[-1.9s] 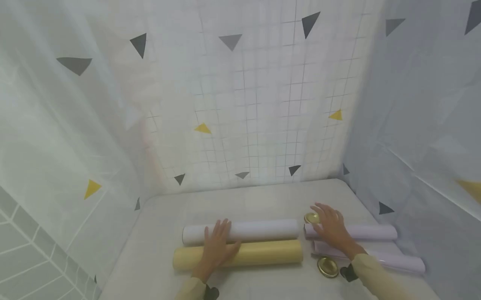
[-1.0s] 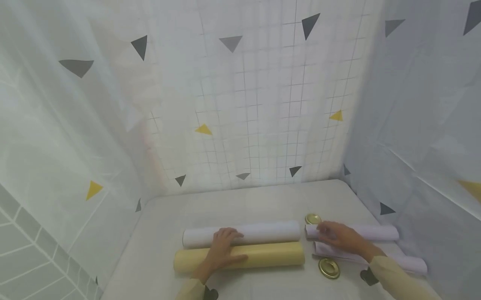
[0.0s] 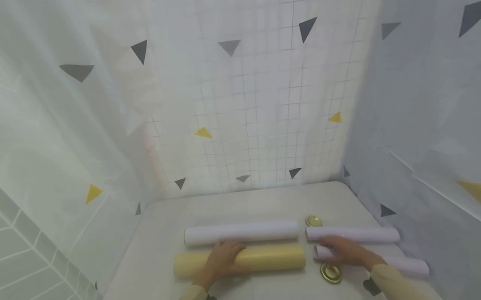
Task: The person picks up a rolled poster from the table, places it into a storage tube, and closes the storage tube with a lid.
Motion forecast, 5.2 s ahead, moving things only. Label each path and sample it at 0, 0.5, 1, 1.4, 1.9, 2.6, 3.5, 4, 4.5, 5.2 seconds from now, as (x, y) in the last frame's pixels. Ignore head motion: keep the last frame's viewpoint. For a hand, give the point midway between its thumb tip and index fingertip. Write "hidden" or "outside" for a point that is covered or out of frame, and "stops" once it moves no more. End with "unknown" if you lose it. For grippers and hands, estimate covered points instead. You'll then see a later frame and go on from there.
rolled pale lilac poster: (372, 261) (368, 256) (362, 258) (357, 256) (351, 255) (348, 254) (342, 253) (334, 252) (328, 252) (324, 249)
right hand: (326, 254) (320, 247) (313, 248) (311, 246) (311, 248) (308, 247) (321, 248) (315, 251) (315, 253) (328, 249)

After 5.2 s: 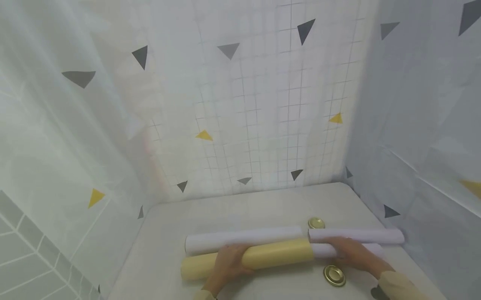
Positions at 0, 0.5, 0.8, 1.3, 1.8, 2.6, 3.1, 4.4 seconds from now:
rolled pale lilac poster: (327, 251) (319, 251) stops
right hand: (331, 250) (320, 250) (317, 250) (316, 251) (334, 249) (321, 249) (316, 252) (322, 250)

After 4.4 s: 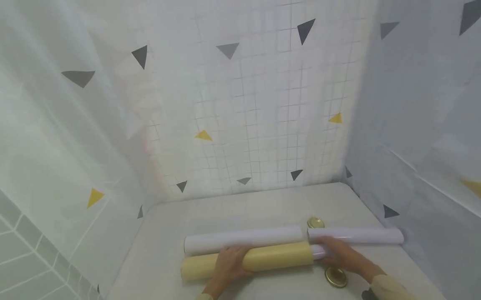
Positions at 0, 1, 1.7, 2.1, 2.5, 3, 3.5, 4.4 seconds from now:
gold metal lid: (336, 277) (336, 277) (336, 277) (336, 277) (336, 277) (337, 278) (337, 269) (336, 260)
right hand: (321, 250) (317, 247) (312, 250) (309, 250) (311, 253) (332, 274) (336, 269) (336, 262)

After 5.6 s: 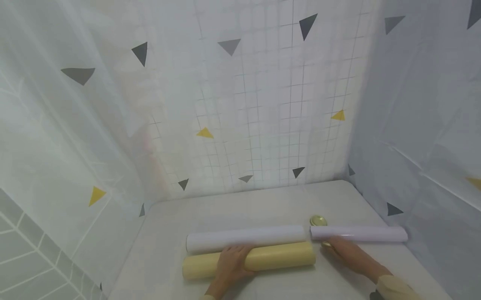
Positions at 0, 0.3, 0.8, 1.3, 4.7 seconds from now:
gold metal lid: (328, 246) (327, 244) (319, 250) (315, 252) hidden
right hand: (328, 245) (326, 238) (320, 242) (315, 242) (309, 243)

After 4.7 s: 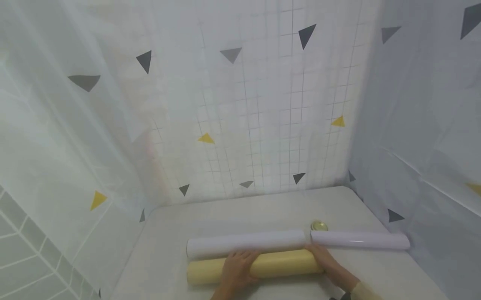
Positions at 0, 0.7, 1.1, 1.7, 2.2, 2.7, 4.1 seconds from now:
left hand: (265, 267) (265, 266) (265, 266) (266, 266) (265, 267) (266, 268) (261, 243)

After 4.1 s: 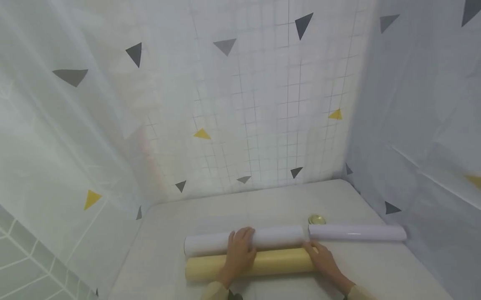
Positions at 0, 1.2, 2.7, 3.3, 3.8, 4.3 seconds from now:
right hand: (310, 245) (346, 232) (340, 233) (335, 231) stops

